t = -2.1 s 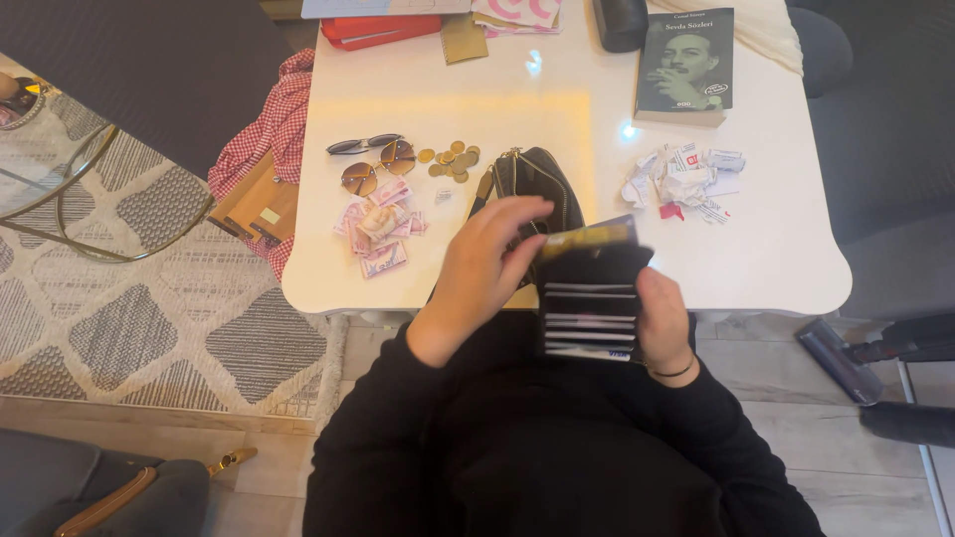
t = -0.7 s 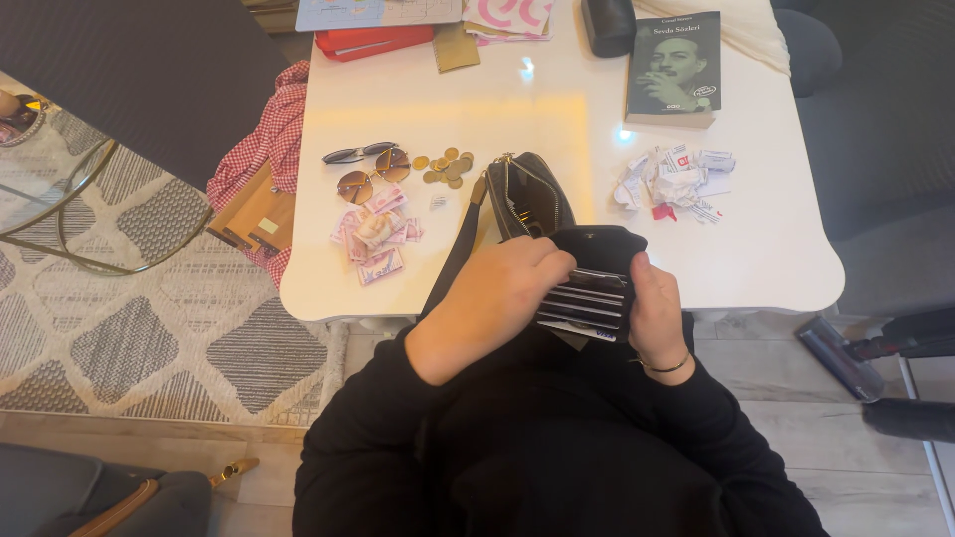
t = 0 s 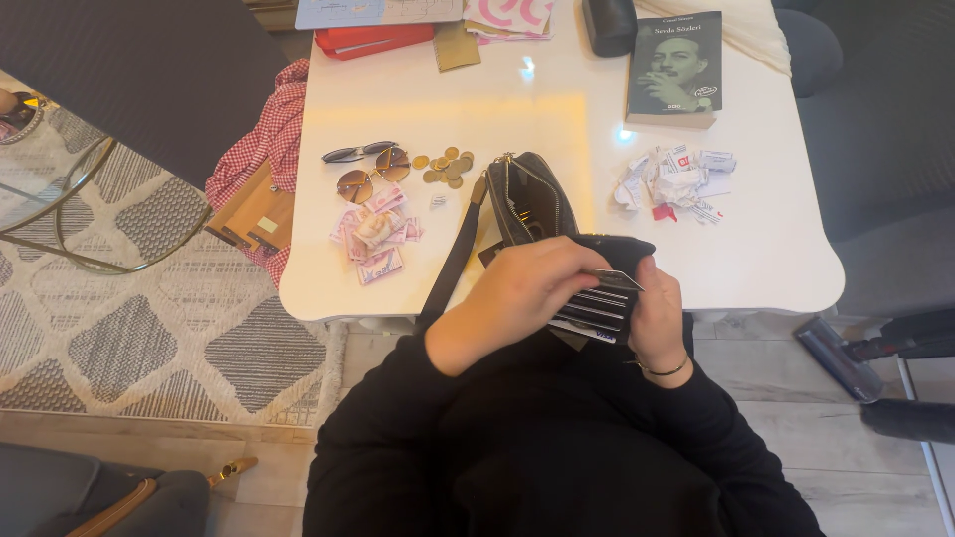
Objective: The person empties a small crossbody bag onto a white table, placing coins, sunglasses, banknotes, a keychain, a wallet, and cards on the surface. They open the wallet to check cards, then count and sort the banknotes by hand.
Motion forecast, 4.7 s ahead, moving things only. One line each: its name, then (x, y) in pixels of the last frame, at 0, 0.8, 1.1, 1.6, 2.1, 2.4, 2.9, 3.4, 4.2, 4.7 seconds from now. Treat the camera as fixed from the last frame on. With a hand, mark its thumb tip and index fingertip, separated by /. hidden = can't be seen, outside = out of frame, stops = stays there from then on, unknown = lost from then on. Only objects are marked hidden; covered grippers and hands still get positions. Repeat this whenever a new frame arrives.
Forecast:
black accordion card wallet: (600, 291) (607, 286) (608, 283) (610, 283) (612, 276) (615, 274) (624, 269) (608, 288) stops
left hand: (597, 279)/(605, 268) (590, 291)/(597, 277) (591, 286)/(604, 281) (604, 290)/(613, 288) (600, 303)/(608, 302) (601, 304)/(607, 302) (597, 300)/(612, 290) (600, 273)/(601, 270) (599, 275)/(595, 260) (605, 281)/(592, 264)
right hand: (658, 262)/(616, 278) (672, 261)/(624, 267) (674, 259)/(626, 265) (672, 258)/(624, 262) (685, 258)/(635, 258) (688, 257)/(638, 254) (700, 254)/(648, 244) (664, 265)/(620, 277) (658, 260)/(619, 281) (659, 258)/(621, 275)

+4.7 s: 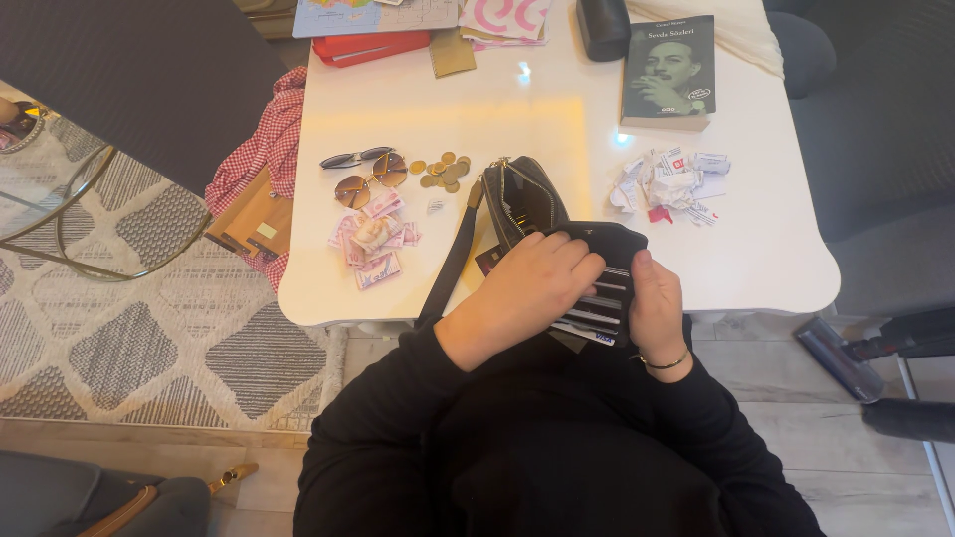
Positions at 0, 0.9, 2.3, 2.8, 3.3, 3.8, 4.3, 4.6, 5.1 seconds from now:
black accordion card wallet: (601, 285) (624, 267) (619, 278) (619, 285) (624, 276) (623, 272) (616, 285) (620, 285) (620, 276)
red bank card: hidden (475, 293) (507, 277) stops
left hand: (601, 281)/(589, 265) (470, 282)/(466, 266) (601, 318)/(599, 316) (609, 326)/(605, 288) (608, 322)/(613, 265) (615, 276)/(610, 268) (611, 300)/(605, 287) (616, 302)/(618, 297) (612, 321)/(607, 322)
right hand: (656, 259)/(618, 276) (703, 245)/(654, 242) (695, 264)/(647, 253) (690, 267)/(638, 262) (697, 262)/(647, 256) (648, 271)/(618, 269) (652, 267)/(617, 265) (656, 266)/(616, 252) (660, 256)/(618, 251)

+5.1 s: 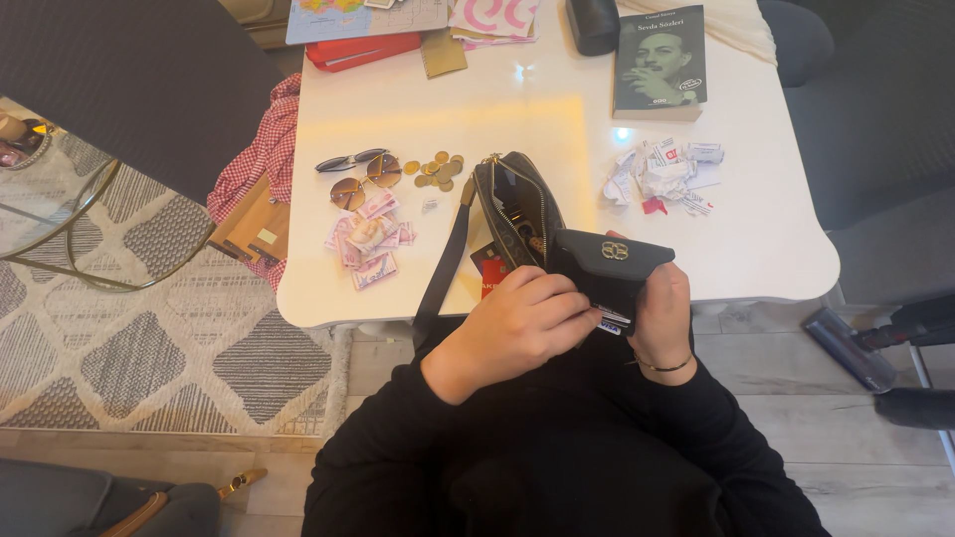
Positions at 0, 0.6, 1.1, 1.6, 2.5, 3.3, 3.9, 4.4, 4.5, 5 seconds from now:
black accordion card wallet: (609, 273) (607, 277) (601, 286) (597, 277) (585, 279) (587, 276) (534, 216) hidden hidden hidden
left hand: (599, 317)/(595, 318) (600, 324)/(600, 317) (587, 279)/(606, 243) (579, 274)/(596, 236) (565, 283)/(571, 214) (565, 286)/(589, 257) (526, 191)/(532, 196) (536, 205)/(534, 216) (536, 210)/(532, 218) (463, 218)/(466, 198)
right hand: (651, 251)/(609, 248) (654, 252)/(608, 247) (648, 267)/(611, 272) (643, 267)/(607, 272) (609, 298)/(612, 241) (605, 294)/(601, 229) (545, 254)/(547, 218) (524, 265)/(549, 207) (505, 282)/(548, 202) (563, 256)/(570, 193)

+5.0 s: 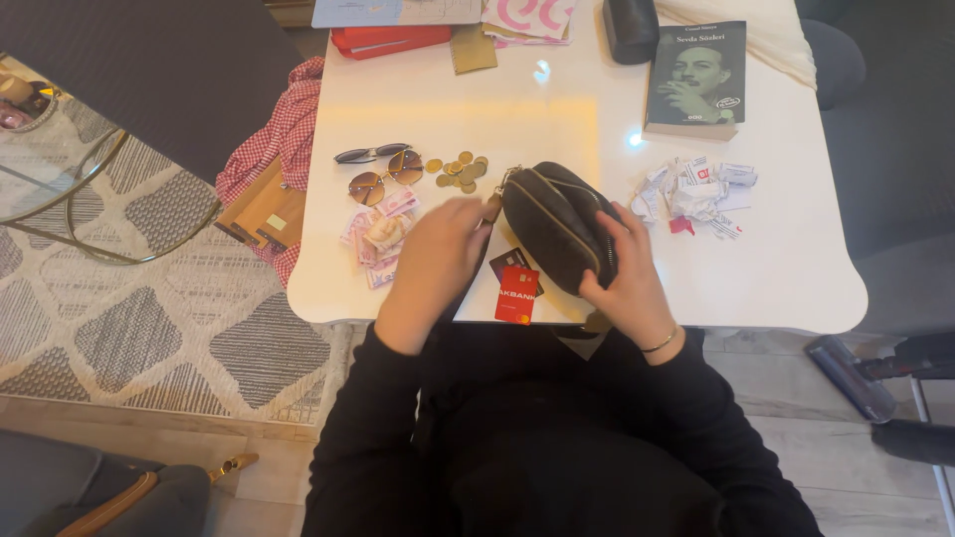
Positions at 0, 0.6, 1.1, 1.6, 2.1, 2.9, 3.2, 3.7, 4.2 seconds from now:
dark purple bank card: (509, 263) (514, 257) (563, 304) (617, 291) (616, 318) (622, 325) (756, 262) (711, 278) (712, 277)
red bank card: (516, 295) (525, 289) (554, 316) (590, 295) hidden hidden hidden hidden hidden
small dark crossbody bag: (558, 228) (601, 230) (612, 238) stops
left hand: (488, 229)/(492, 209) (538, 336)/(536, 273) (554, 320)/(563, 294) (608, 303)/(601, 283) (598, 316)/(625, 293) (616, 313)/(612, 282) (575, 298)/(562, 234) (408, 267)/(395, 236) (400, 276)/(393, 251)
right hand: (586, 274)/(600, 210) (631, 276)/(639, 212) (630, 289)/(636, 234) (614, 309)/(630, 266) (619, 320)/(620, 301) (601, 349)/(625, 290) (741, 292)/(785, 249) (703, 297)/(744, 257) (569, 329)/(565, 311)

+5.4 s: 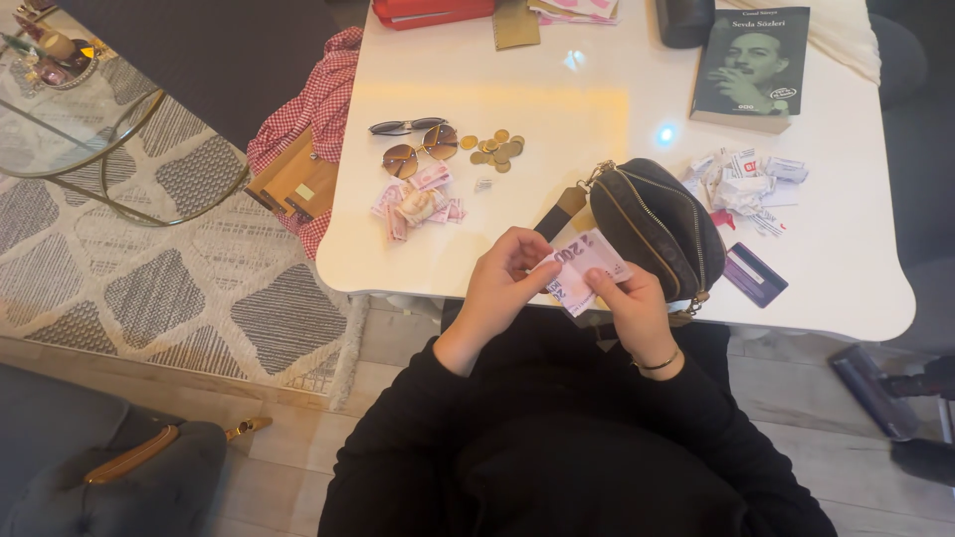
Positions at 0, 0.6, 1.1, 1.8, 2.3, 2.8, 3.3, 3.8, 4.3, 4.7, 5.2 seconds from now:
pink 200 lira banknote: (583, 272) (577, 274) (590, 266) (572, 286) (583, 284) (580, 295) (570, 300) (591, 290) (603, 288) (597, 286) (591, 291)
folded orange banknote: (418, 204) (418, 204) (418, 204) (418, 204) (418, 204) (418, 204) (418, 204) (418, 204) (418, 204) (427, 203) (488, 204)
left hand: (557, 268)/(548, 251) (563, 275)/(541, 264) (553, 285)/(542, 281) (547, 275)/(538, 270) (569, 322)/(549, 303) (587, 292)/(564, 278) (580, 293)/(558, 278) (573, 313)/(562, 310) (521, 279)/(517, 261) (426, 227)/(412, 203) (475, 217)/(467, 195)
right hand: (587, 272)/(591, 290) (602, 257)/(586, 270) (620, 245)/(600, 260) (598, 261)/(591, 276) (614, 254)/(601, 286) (598, 264)/(578, 294) (586, 274)/(565, 283) (632, 252)/(587, 233) (639, 242)/(603, 226) (629, 240)/(594, 233) (620, 247)/(590, 243)

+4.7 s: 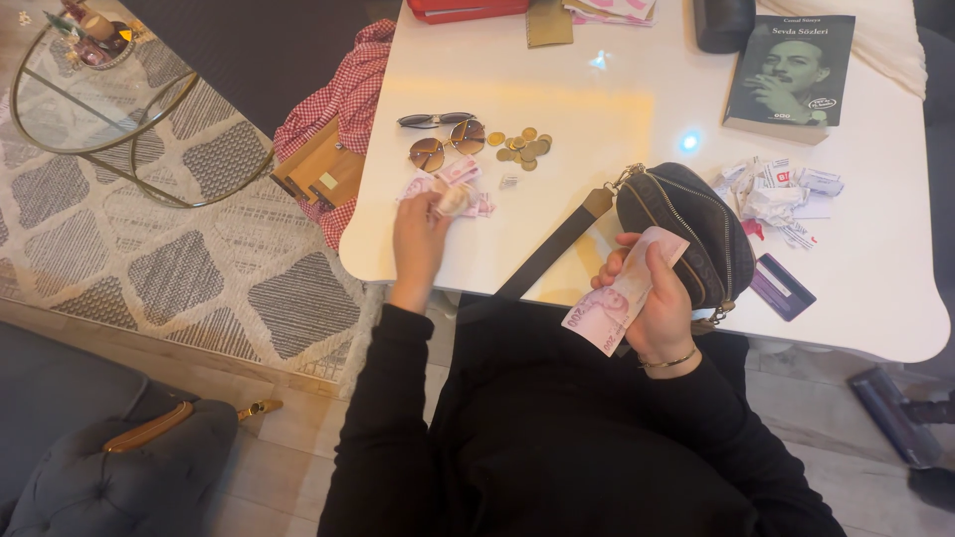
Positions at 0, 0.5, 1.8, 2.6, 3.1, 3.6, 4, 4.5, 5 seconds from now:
pink 200 lira banknote: (625, 289) (621, 294) (636, 295) (604, 306) (601, 318) (601, 335) (595, 361) (634, 303) (610, 297)
pink 200 lira banknote: hidden hidden (603, 268) (578, 271) (599, 267) (610, 287) (598, 306) (631, 302) (610, 293)
folded orange banknote: (454, 198) (516, 202) (524, 200) stops
left hand: (451, 222)/(438, 198) (501, 214)/(493, 192) (607, 300)/(607, 248) (576, 264)/(561, 248) (570, 263)/(575, 262) (580, 290)/(576, 306) (594, 311)/(582, 333) (583, 343)/(600, 348) (471, 260)/(499, 230)
right hand: (658, 245)/(622, 237) (647, 252)/(616, 247) (615, 276)/(643, 240) (600, 281)/(599, 256) (621, 268)/(612, 260) (635, 254)/(616, 256) (611, 273)/(585, 283) (680, 239)/(641, 229) (633, 248)/(600, 240)

